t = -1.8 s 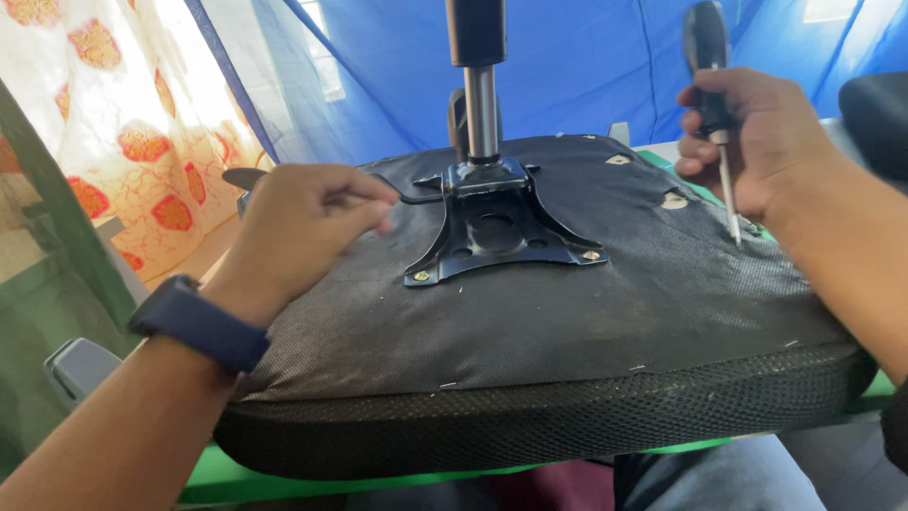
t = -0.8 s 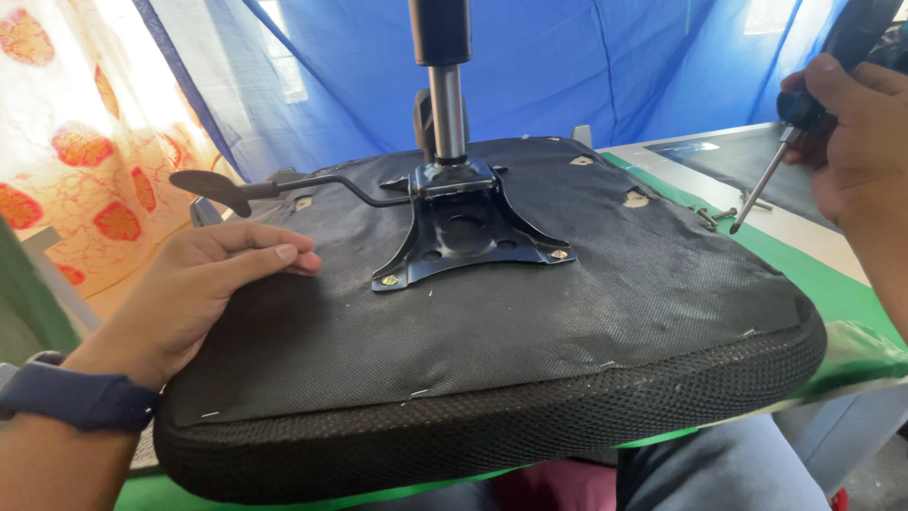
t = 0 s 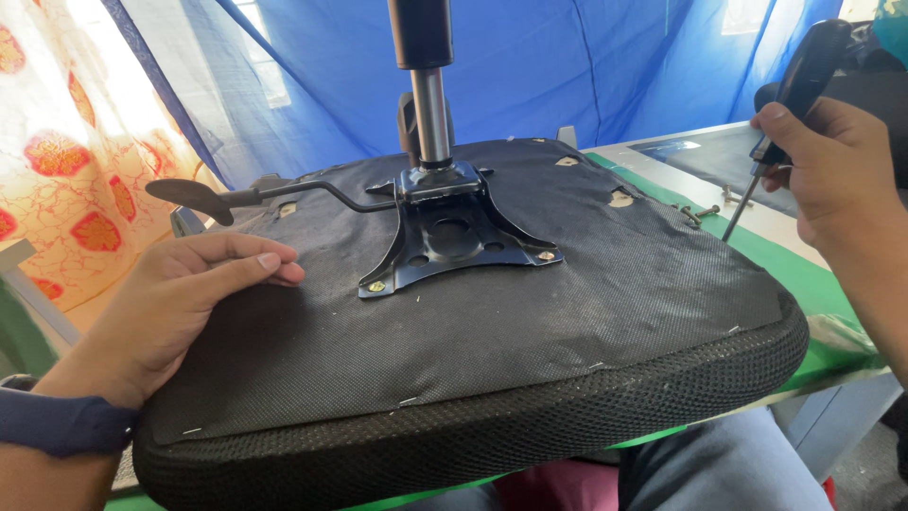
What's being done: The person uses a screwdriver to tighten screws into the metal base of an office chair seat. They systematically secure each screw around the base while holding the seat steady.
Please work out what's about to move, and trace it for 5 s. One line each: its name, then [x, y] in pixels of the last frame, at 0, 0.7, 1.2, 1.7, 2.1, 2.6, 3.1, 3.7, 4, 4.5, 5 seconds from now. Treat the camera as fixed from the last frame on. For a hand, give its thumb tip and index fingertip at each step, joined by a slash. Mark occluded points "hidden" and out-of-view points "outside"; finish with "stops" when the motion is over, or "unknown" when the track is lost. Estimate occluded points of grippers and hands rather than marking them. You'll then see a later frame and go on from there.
black-handled screwdriver: [776, 139] [767, 135] [765, 137] [753, 144] [751, 144] [766, 139] [764, 125] [759, 111] [761, 104] [769, 59] [730, 27]
long metal screw: [688, 216] [688, 216] [688, 216] [688, 216] [688, 216] [688, 216] [688, 216] [688, 216] [688, 216] [688, 195] [659, 174]
right hand: [767, 114]/[763, 128] [754, 107]/[753, 118] [749, 118]/[749, 125] [739, 130]/[739, 133] [739, 127]/[737, 132] [753, 116]/[753, 124] [762, 104]/[759, 116] [750, 82]/[749, 89] [753, 70]/[752, 78] [772, 26]/[769, 31] outside/[730, 3]

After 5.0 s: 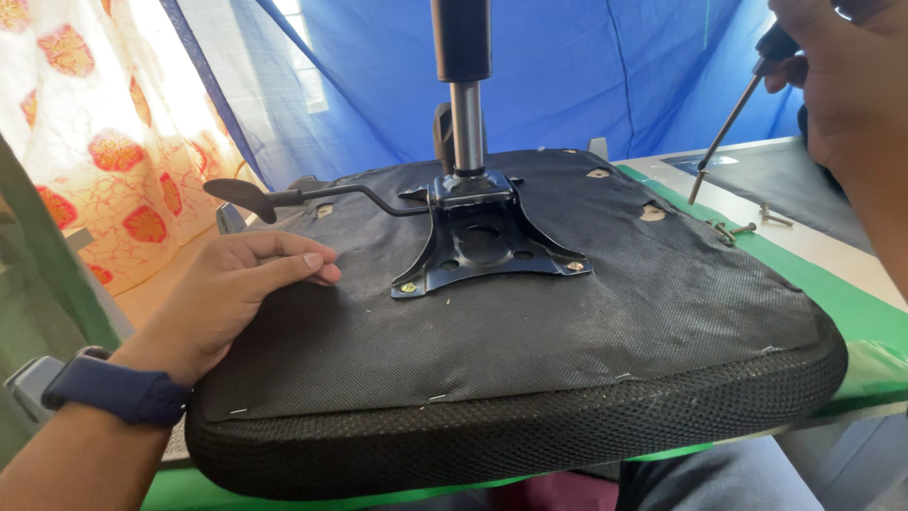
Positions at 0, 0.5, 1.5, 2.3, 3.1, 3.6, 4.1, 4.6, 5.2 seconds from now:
black-handled screwdriver: [779, 40] [685, 21] [450, 65] [360, 68] [362, 69] [334, 52] [291, 45] [264, 100] [262, 107]
long metal screw: [697, 186] [622, 177] [448, 224] [375, 227] [379, 226] [359, 213] [328, 205] [288, 244] [307, 284]
black office chair seat with metal base: [490, 287] [490, 287] [490, 287] [490, 287] [490, 287] [490, 286] [487, 271] [466, 270] [466, 270]
left hand: [307, 259]/[326, 261] [304, 257]/[321, 261] [297, 253]/[314, 254] [169, 239]/[235, 254] [257, 286]/[270, 305] [259, 286]/[284, 302] [266, 291]/[282, 318] [277, 260]/[271, 241] [272, 269]/[274, 225]
right hand: outside/[780, 16] outside/[682, 14] [423, 21]/[429, 38] [322, 14]/[346, 48] [330, 17]/[353, 40] [312, 20]/[335, 33] [264, 12]/[287, 26] [229, 58]/[252, 81] [227, 69]/[251, 92]

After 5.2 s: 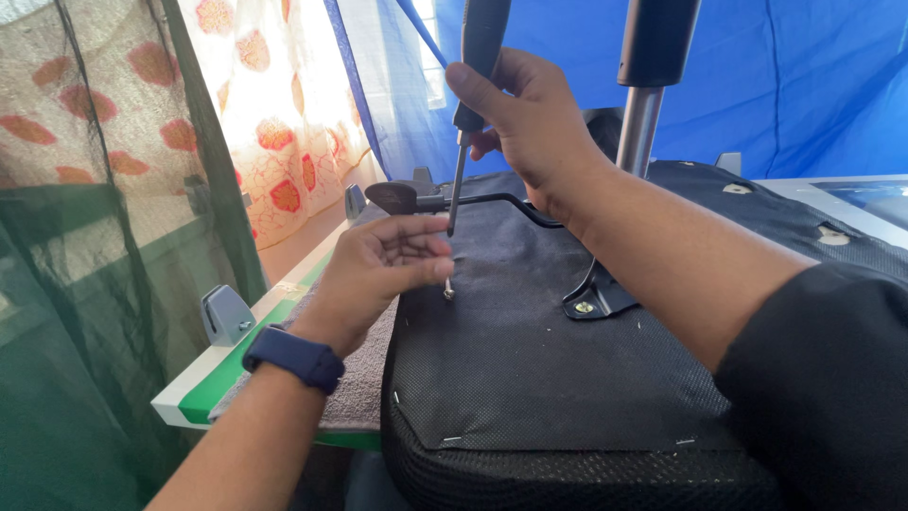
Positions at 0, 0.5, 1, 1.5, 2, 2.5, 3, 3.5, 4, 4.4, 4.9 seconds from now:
black-handled screwdriver: [471, 111] [472, 118] [474, 117] [475, 118] [478, 121] [481, 121] [462, 113] [450, 121] [441, 128] [439, 133] [416, 137]
long metal screw: [448, 285] [439, 276] [428, 263] [429, 265] [434, 265] [433, 266] [435, 263] [436, 259] [441, 263] [439, 270] [431, 270]
left hand: [446, 270]/[445, 226] [451, 267]/[454, 248] [432, 247]/[436, 243] [428, 243]/[428, 239] [430, 245]/[430, 238] [429, 249]/[433, 241] [446, 263]/[441, 247] [438, 260]/[435, 246] [442, 257]/[441, 249] stops
right hand: [453, 72]/[459, 95] [451, 85]/[459, 105] [453, 80]/[461, 103] [453, 82]/[464, 104] [456, 84]/[465, 107] [462, 83]/[469, 106] [444, 74]/[451, 97] [430, 83]/[439, 103] [417, 93]/[426, 113] [413, 106]/[422, 115] [398, 117]/[394, 119]

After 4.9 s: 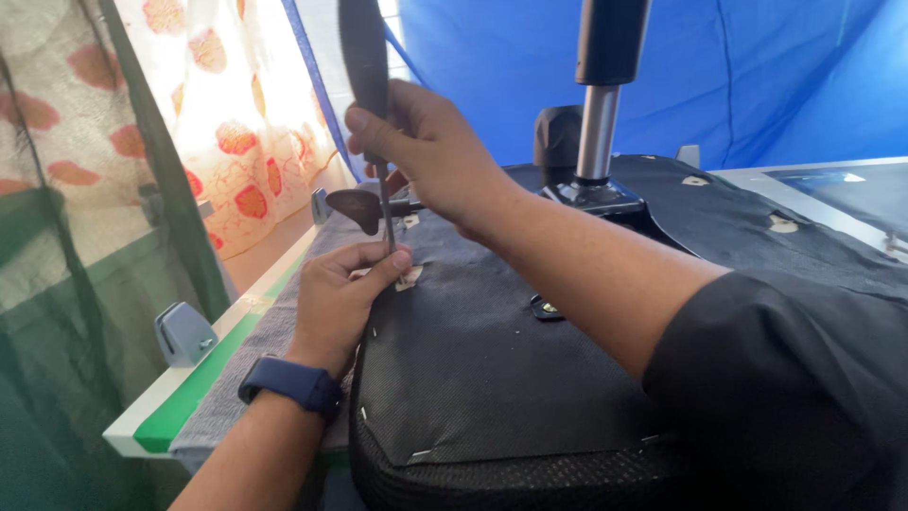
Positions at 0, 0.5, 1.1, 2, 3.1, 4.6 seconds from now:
black-handled screwdriver: [375, 139] [389, 130] [400, 137] [376, 141] stops
right hand: [354, 120]/[351, 121] [374, 149]/[361, 118] [393, 154]/[401, 123] [372, 163]/[382, 127] [370, 144]/[359, 147] [363, 156]/[360, 145]

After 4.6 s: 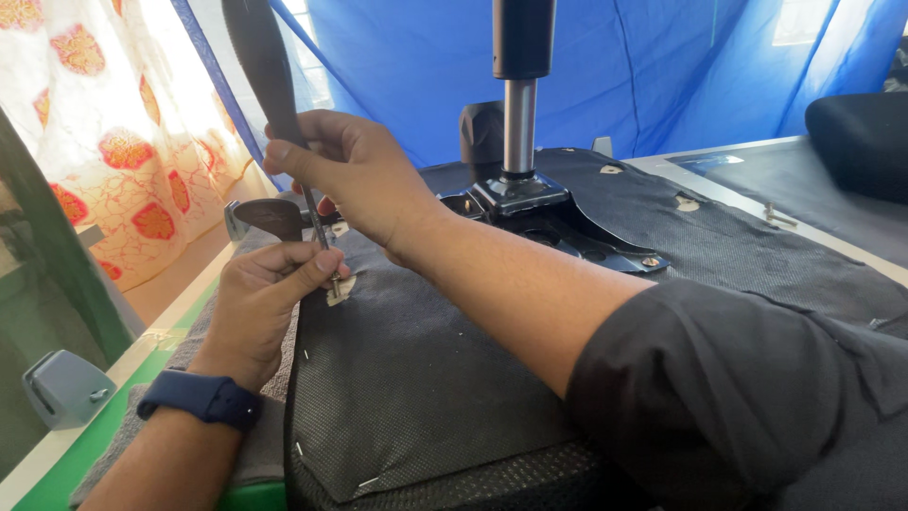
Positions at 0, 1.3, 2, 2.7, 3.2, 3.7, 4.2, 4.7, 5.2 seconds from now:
left hand: [330, 256]/[340, 266] [313, 250]/[317, 239] [317, 253]/[324, 246] [325, 255]/[323, 246] [321, 253]/[321, 244] [321, 256]/[324, 246] [316, 251]/[325, 243] [316, 251]/[333, 246] [320, 252]/[333, 241]
right hand: [274, 156]/[272, 145] [275, 156]/[297, 130] [278, 136]/[279, 124] [287, 130]/[274, 124] [280, 155]/[284, 130] [273, 151]/[283, 141] [284, 152]/[292, 129] [281, 171]/[298, 131] [277, 138]/[272, 133]

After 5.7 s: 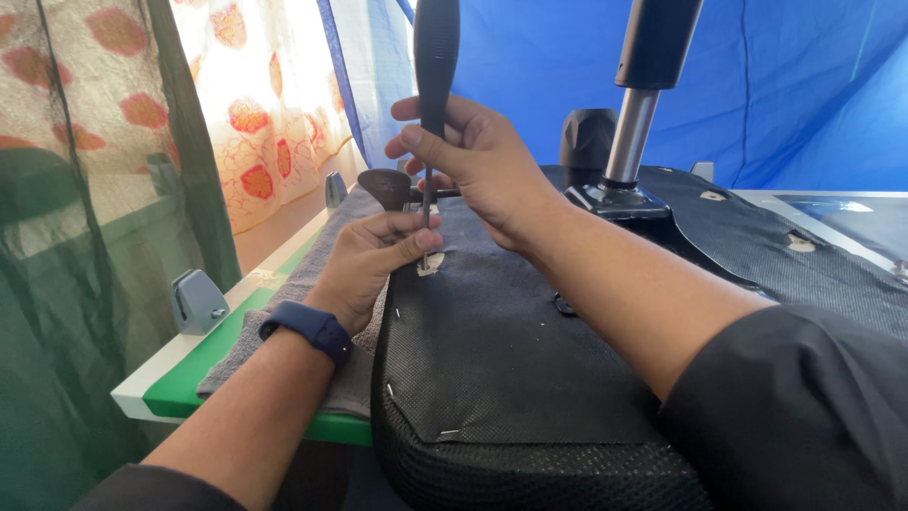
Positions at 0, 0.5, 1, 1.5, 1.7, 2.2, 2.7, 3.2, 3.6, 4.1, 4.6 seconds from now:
black-handled screwdriver: [431, 128] [427, 127] [421, 130] [425, 127] [416, 129] [416, 126] [419, 120] [422, 127] [418, 128] [402, 129] [427, 129]
right hand: [402, 133]/[393, 112] [401, 131]/[392, 119] [426, 119]/[393, 110] [413, 126]/[404, 112] [420, 120]/[397, 116] [415, 127]/[409, 122] [411, 128]/[418, 123] [408, 137]/[403, 110] [412, 135]/[417, 126] [392, 145]/[403, 124] [416, 144]/[425, 125]

